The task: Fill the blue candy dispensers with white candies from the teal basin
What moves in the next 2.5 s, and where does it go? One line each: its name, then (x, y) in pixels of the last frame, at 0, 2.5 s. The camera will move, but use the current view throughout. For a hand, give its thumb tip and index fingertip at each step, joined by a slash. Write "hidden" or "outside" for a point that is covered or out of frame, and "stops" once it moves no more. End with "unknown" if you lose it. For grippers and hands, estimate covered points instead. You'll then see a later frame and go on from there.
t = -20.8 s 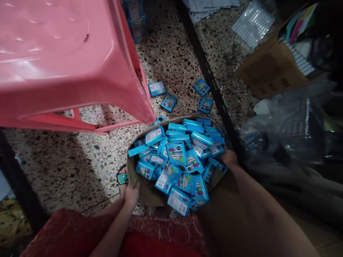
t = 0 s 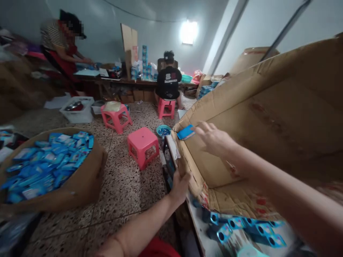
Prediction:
shallow cardboard tray: (257, 136) (172, 132)
blue candy dispenser: (186, 133) outside
left hand: (192, 173)/(188, 163) (161, 157)/(157, 154)
right hand: (204, 143)/(195, 131) outside

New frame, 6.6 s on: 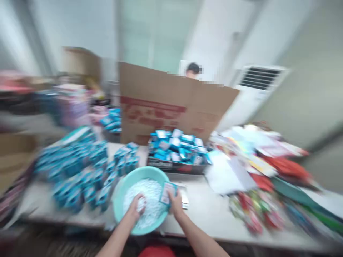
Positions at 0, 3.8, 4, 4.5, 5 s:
blue candy dispenser: (169, 193) (163, 189) (163, 188) (161, 190) (152, 193)
handful of white candies: (141, 204) (136, 202) (133, 204) (139, 193) (142, 187)
left hand: (144, 194)/(144, 198) (140, 193)/(137, 196) (139, 194)/(137, 196) (138, 181)/(139, 187) (139, 177)/(140, 181)
right hand: (169, 190)/(171, 190) (159, 193)/(163, 183) (164, 186)/(165, 181) (158, 192)/(158, 187) (150, 199)/(149, 192)

